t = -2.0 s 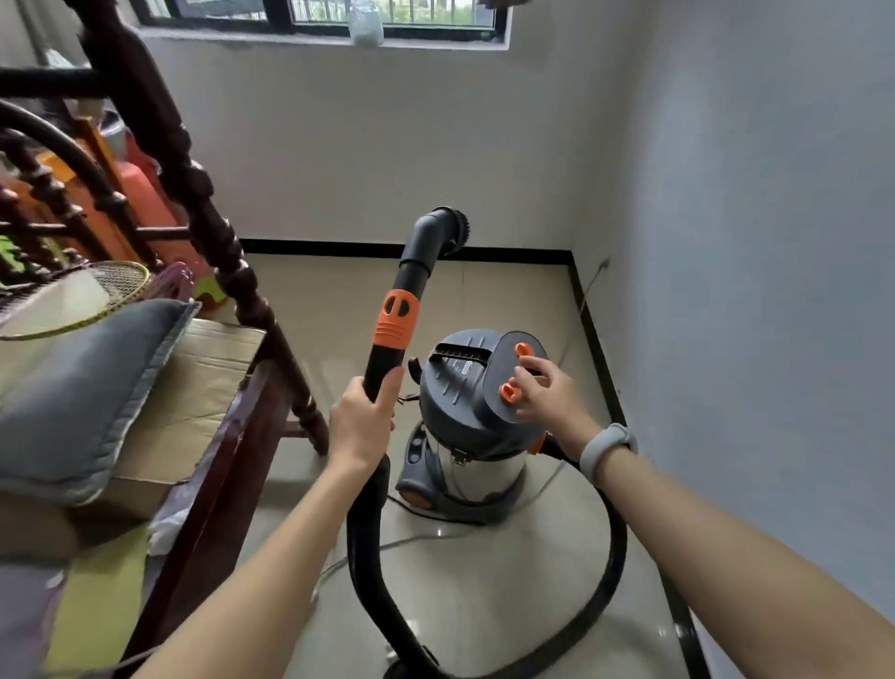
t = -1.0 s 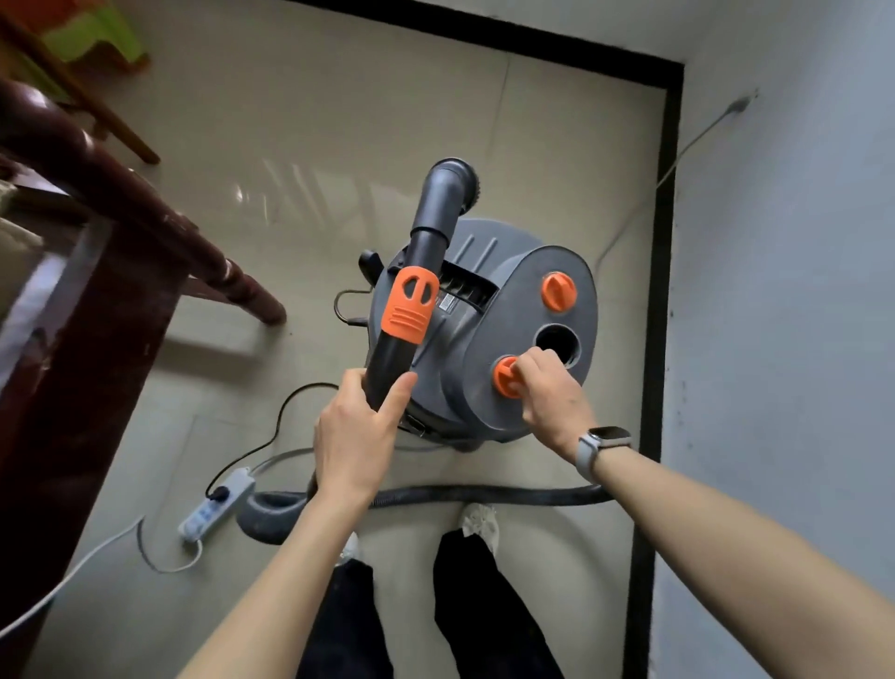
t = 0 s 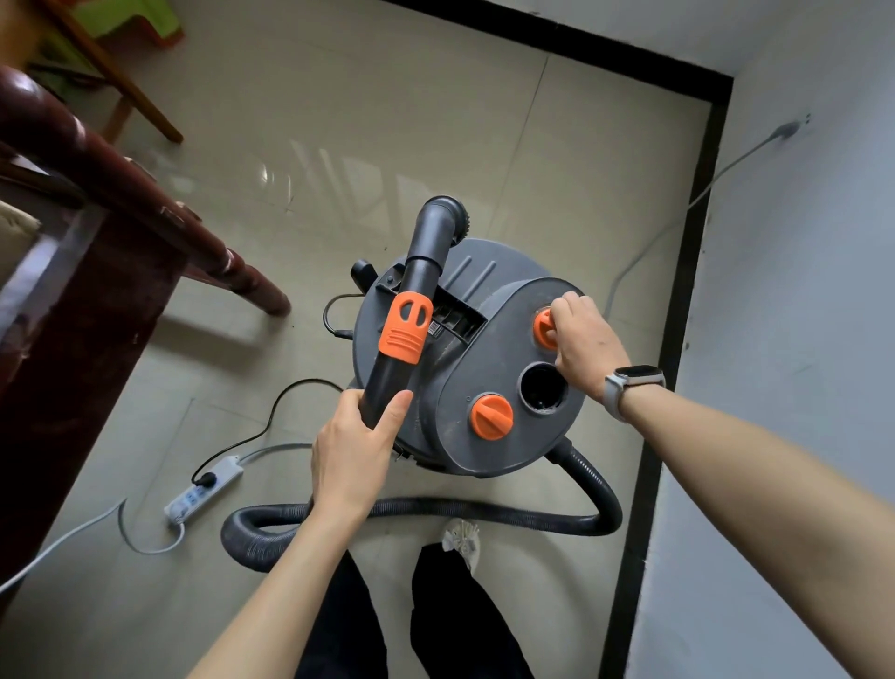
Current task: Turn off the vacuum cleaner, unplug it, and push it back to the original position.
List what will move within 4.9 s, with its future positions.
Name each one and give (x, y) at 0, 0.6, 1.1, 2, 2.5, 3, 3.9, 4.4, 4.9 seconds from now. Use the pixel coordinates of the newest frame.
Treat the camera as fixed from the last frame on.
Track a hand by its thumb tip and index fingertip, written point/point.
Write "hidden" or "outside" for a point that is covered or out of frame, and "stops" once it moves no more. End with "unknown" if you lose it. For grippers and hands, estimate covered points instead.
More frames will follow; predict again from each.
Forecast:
black vacuum hose with nozzle: (301, 511) (306, 493) (340, 391) (480, 255) (513, 236) (554, 363) (476, 436) (468, 394) (481, 336)
left hand: (399, 384)/(378, 408) (326, 330)/(332, 347) (193, 429)/(212, 392) (345, 335)/(352, 294) (420, 219)/(429, 191) (452, 301)/(485, 252) (404, 409)/(438, 377) (391, 393)/(425, 365) (472, 331)/(499, 301)
right hand: (570, 340)/(559, 327) (299, 521)/(314, 451) (190, 339)/(211, 328) (541, 22)/(538, 50) (596, 145)/(600, 153) (701, 347)/(694, 354) (551, 600)/(547, 595) (529, 516)/(529, 500) (497, 361)/(529, 313)

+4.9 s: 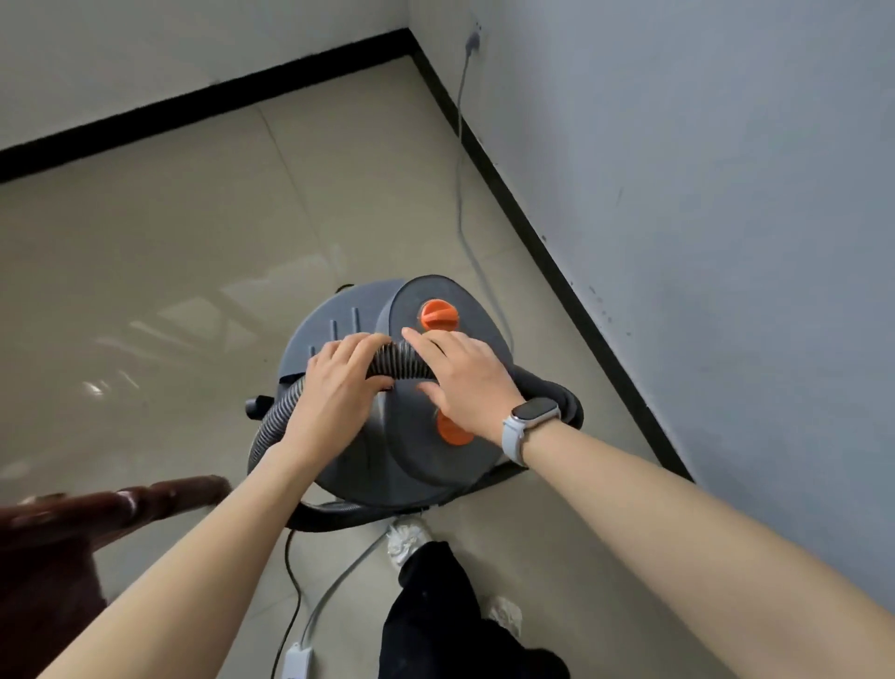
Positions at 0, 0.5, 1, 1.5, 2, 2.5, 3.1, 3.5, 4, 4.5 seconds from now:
black vacuum hose with nozzle: (399, 361) (344, 320) (321, 322) (312, 360) (320, 384) (323, 380) (303, 414) stops
black power cord with plug: (294, 581) (294, 581) (294, 581) (294, 581) (294, 581) (294, 581) (294, 581) (294, 581) (285, 550) (284, 543)
left hand: (383, 378)/(382, 338) (257, 428)/(242, 403) (271, 338)/(255, 332) (256, 399)/(236, 391) (264, 417)/(249, 409) (267, 413)/(257, 419) (260, 594)/(224, 578) outside outside (319, 669)/(295, 663)
right hand: (421, 381)/(412, 327) (386, 286)/(378, 255) (293, 316)/(273, 283) (264, 333)/(243, 327) (255, 379)/(247, 361) (261, 371)/(258, 342) (295, 581)/(292, 555) outside outside (306, 669)/(312, 654)

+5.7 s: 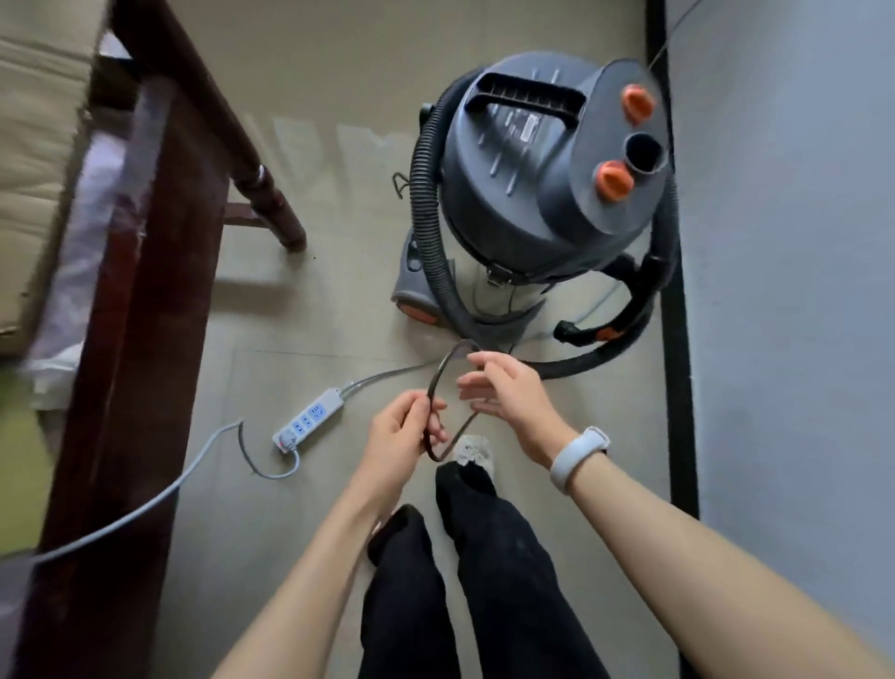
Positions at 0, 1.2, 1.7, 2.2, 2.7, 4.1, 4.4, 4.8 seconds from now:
black power cord with plug: (434, 399) (459, 298) (428, 135) (499, 212) (514, 8) (657, 33) (646, 59) (595, 34)
left hand: (424, 397)/(445, 409) (457, 236)/(483, 227) (376, 40)/(397, 37) (421, 107)/(443, 90) outside (584, 36)/(587, 46) (579, 52)/(578, 59) (536, 44)/(533, 52)
right hand: (484, 369)/(462, 362) (514, 383)/(488, 341) (514, 177)/(504, 186) (593, 239)/(600, 240) (587, 33)/(582, 37) (749, 10)/(739, 8) (717, 79)/(717, 87) (663, 38)/(649, 55)

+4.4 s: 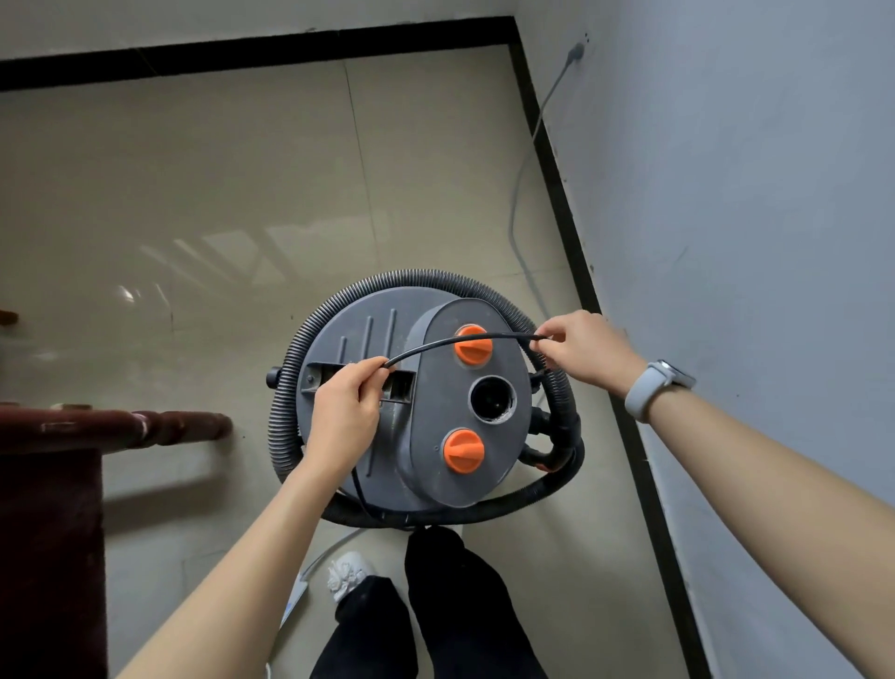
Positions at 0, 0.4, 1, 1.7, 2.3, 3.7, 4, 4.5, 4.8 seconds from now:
grey canister vacuum cleaner: (417, 403) (417, 403) (417, 403) (414, 400) (334, 348) (201, 102) (164, 73) (80, 31) (38, 28)
black vacuum hose with nozzle: (343, 298) (343, 298) (343, 298) (343, 298) (231, 250) (86, 115) (43, 83) outside outside
black power cord with plug: (454, 339) (408, 295) (381, 308) (387, 304) (253, 266) (235, 108) (198, 60) outside outside
left hand: (379, 368)/(386, 361) (345, 340)/(349, 336) (327, 334)/(331, 333) (399, 396)/(379, 376) (303, 340)/(277, 326) (193, 71)/(110, 28) (130, 21)/outside outside outside
right hand: (532, 339)/(534, 351) (477, 282)/(473, 287) (432, 317)/(437, 307) (421, 383)/(471, 325) (318, 311)/(327, 242) (205, 44)/(165, 21) (153, 3)/outside outside outside

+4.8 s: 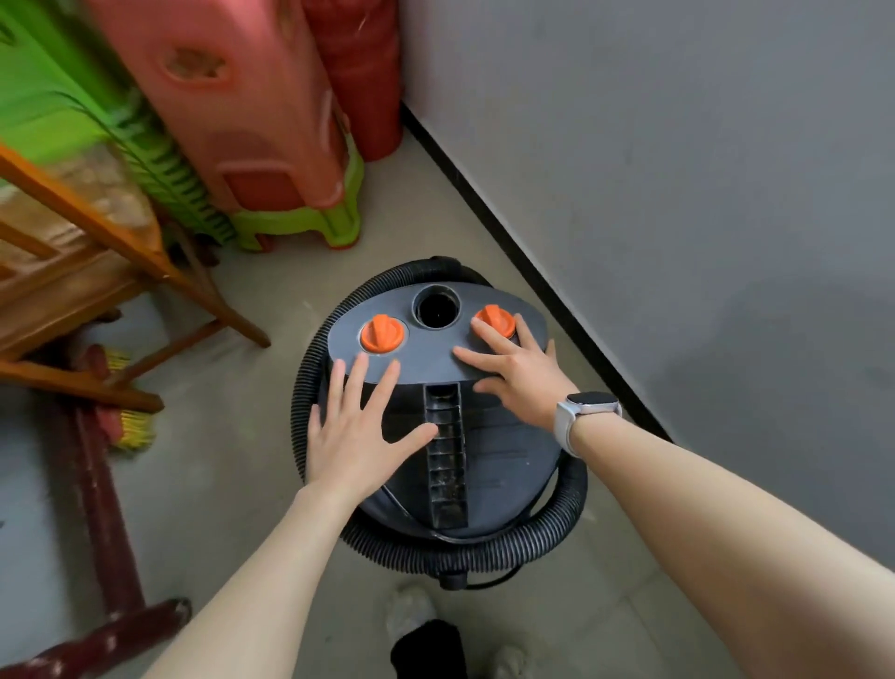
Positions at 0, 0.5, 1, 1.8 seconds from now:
grey canister vacuum cleaner: (441, 413) (403, 299) (352, 225) (299, 184)
black vacuum hose with nozzle: (302, 427) (282, 324) (243, 255) (188, 214)
black power cord with plug: (475, 540) (435, 381) (392, 276) (358, 229)
left hand: (432, 423)/(390, 355) (401, 295)/(351, 259) (348, 218)/(299, 187) (292, 186)/(249, 153)
right hand: (479, 378)/(453, 341) (439, 266)/(405, 241) (370, 187)/(339, 165) (312, 187)/(299, 149)

